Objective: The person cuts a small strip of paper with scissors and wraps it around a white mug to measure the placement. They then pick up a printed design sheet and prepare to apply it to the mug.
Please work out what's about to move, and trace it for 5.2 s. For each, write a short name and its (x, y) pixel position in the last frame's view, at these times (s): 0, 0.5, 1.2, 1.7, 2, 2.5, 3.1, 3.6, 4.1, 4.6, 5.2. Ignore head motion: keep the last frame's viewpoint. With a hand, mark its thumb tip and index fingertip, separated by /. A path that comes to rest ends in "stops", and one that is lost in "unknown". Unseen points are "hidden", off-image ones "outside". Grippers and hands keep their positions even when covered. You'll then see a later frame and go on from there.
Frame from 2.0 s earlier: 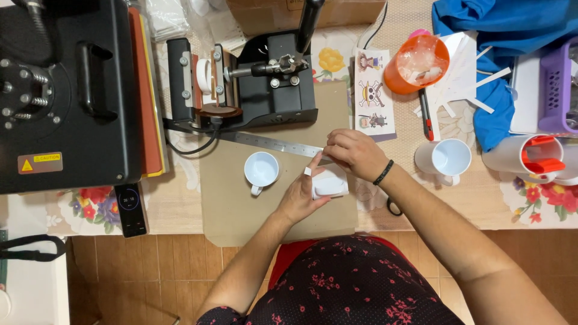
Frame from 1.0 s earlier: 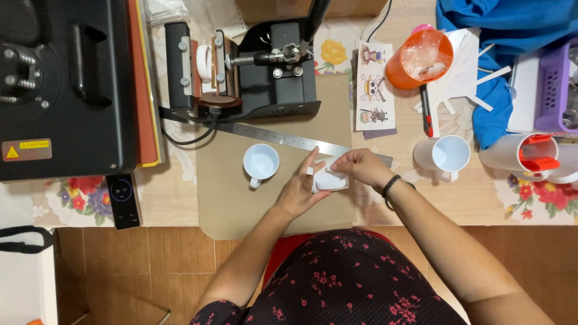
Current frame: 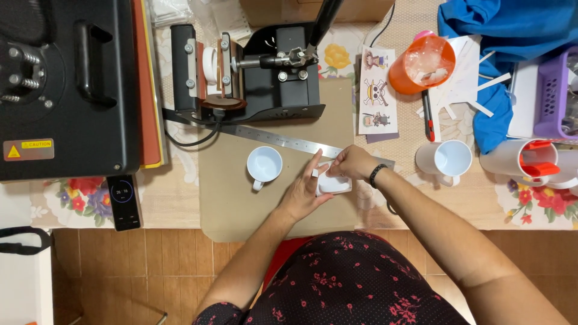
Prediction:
left hand: (332, 194)/(318, 171) (332, 194)/(319, 174) (333, 193)/(320, 174) (339, 195)/(326, 171) (338, 197)/(321, 167) (337, 195)/(331, 192) (338, 195)/(329, 193) (339, 194)/(324, 176) (339, 196)/(322, 174) (339, 193)/(311, 167) (341, 197)/(303, 132)
right hand: (326, 174)/(331, 171) (334, 170)/(335, 169) (341, 168)/(340, 163) (333, 179)/(346, 173) (335, 184)/(348, 178) (335, 185)/(344, 180) (339, 184)/(348, 177) (330, 167)/(324, 162) (325, 175)/(327, 175) (351, 163)/(353, 153) (347, 184)/(360, 152)

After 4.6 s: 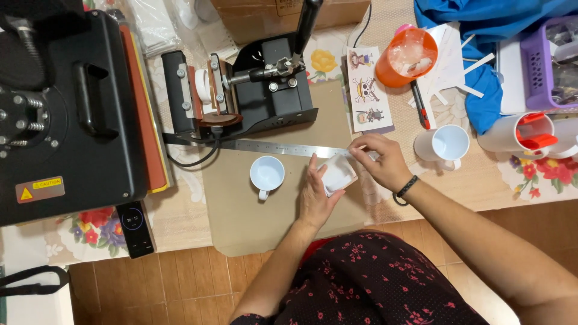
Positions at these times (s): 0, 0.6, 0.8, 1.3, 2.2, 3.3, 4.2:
white mug wrapped in paper: (338, 174) (336, 170) (347, 181) (342, 159) (340, 167) (345, 174) (346, 169)
left hand: (342, 187)/(310, 165) (343, 190)/(298, 132) (305, 187)/(299, 122) (356, 197)/(285, 122) (354, 196)/(339, 157) (370, 204)/(308, 148) (358, 200)/(337, 151)
right hand: (348, 155)/(349, 145) (348, 177)/(357, 144) (367, 176)/(366, 145) (375, 156)/(358, 142) (394, 181)/(387, 180) (391, 182)/(396, 172) (400, 193)/(397, 194)

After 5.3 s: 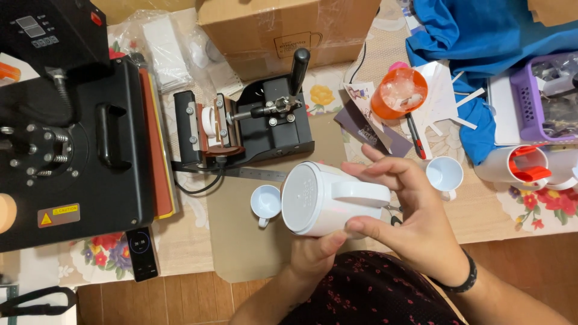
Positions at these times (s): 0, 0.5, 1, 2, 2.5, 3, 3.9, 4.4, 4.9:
white mug wrapped in paper: (332, 200) (331, 180) (363, 178) (360, 62) hidden hidden (392, 34) stops
left hand: (342, 235)/(335, 193) (319, 197)/(323, 163) (353, 228)/(299, 140) (276, 229)/(232, 194) (239, 219)/(226, 206) (239, 216)/(236, 209) (277, 213)/(278, 213) (282, 203)/(283, 200) (353, 149)/(343, 144)
right hand: (353, 222)/(372, 180) (380, 206)/(398, 158) (366, 209)/(371, 188) (380, 105)/(376, 74) unknown

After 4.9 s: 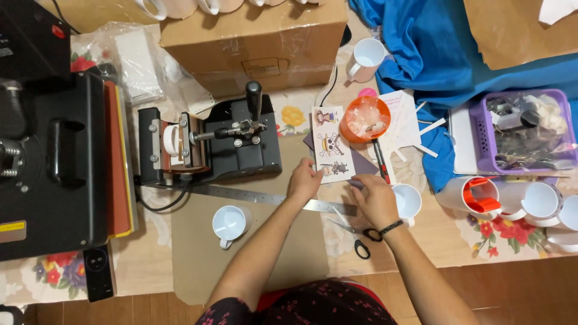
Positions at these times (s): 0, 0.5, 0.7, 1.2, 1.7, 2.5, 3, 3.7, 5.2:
plain white mug: (404, 201) (404, 201) (404, 201) (404, 201) (404, 201) (404, 201) (404, 201) (394, 202) (372, 194)
purple printed design sheet: (358, 162) (358, 162) (349, 157) (353, 156) (307, 199) (293, 238) (295, 238) (304, 234) (304, 234)
left hand: (321, 172)/(313, 165) (319, 155)/(324, 163) (329, 157)/(317, 158) (328, 156)/(326, 156) (294, 204)/(291, 207) (276, 253)/(280, 258) (298, 252)/(296, 245) (300, 260)/(299, 230) (358, 73)/(356, 70)
right hand: (352, 188)/(352, 179) (329, 179)/(348, 155) (330, 186)/(341, 160) (349, 170)/(346, 155) (348, 198)/(361, 171) (343, 229)/(339, 219) (431, 182)/(443, 171) (386, 215)/(425, 194) (366, 210)/(390, 177)

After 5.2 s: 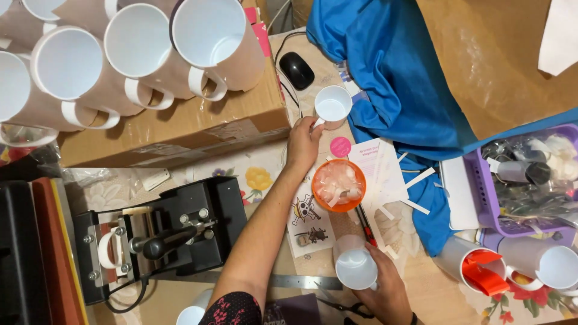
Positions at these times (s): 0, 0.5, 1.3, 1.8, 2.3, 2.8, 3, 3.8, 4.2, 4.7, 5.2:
white mug wrapped in paper: (332, 107) (329, 123) (324, 108) stops
plain white mug: (355, 263) (350, 269) (346, 254) (348, 257) (348, 257) (348, 257) (348, 257) (346, 252) (310, 262) (299, 268) (299, 268)
purple printed design sheet: (291, 310) (291, 310) (313, 264) (305, 263) (271, 309) outside stops
black-handled scissors: (350, 311) (350, 311) (350, 311) (350, 311) (350, 311) (350, 311) (350, 311) (350, 311) (350, 311) (343, 310) outside
small white paper strip: hidden hidden hidden hidden (382, 236) (297, 312) (279, 314) (280, 297) (284, 298) outside outside
left hand: (321, 127)/(320, 122) (320, 147)/(319, 145) (319, 272)/(301, 241) (316, 263)/(305, 251) (269, 311)/(266, 301) (282, 319)/(283, 305) (279, 316)/(279, 304) (276, 319)/(279, 311) (282, 304)/(283, 296) outside/(260, 318) outside
right hand: (348, 287)/(371, 249) (343, 292)/(365, 256) (333, 286)/(364, 248) (351, 224)/(352, 211) (381, 245)/(377, 239) (310, 318)/(309, 302) (289, 319)/(290, 306) (337, 263)/(342, 254) (308, 274)/(311, 268) (355, 320)/(347, 304) outside

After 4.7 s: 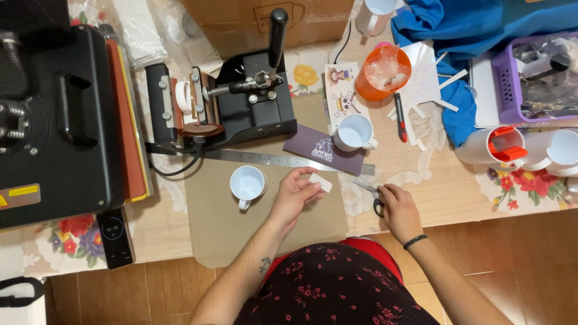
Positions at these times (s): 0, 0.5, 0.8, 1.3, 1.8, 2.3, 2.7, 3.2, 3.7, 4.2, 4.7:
black-handled scissors: (374, 194) (374, 209) (356, 214) (342, 218) (336, 211) (335, 211) (337, 200) (351, 163) (352, 215) stops
small white paper strip: (321, 182) (324, 193) (322, 190) (319, 179) (314, 175) (313, 174) (311, 168) (318, 183) stops
left hand: (317, 184)/(315, 171) (320, 195)/(320, 191) (314, 191)/(316, 186) (314, 181)/(316, 180) (308, 175)/(310, 177) (307, 172)/(309, 174) (306, 168)/(307, 168) (320, 191)/(319, 182) (313, 177)/(317, 175) (315, 180)/(316, 179) (314, 180)/(315, 180)
right hand: (385, 202)/(379, 188) (382, 218)/(377, 204) (354, 238)/(352, 210) (326, 242)/(332, 224) (320, 234)/(326, 218) (317, 231)/(323, 217) (321, 221)/(328, 210) (325, 179)/(340, 174) (336, 232)/(347, 226) (335, 235)/(345, 230) (337, 229)/(339, 221)

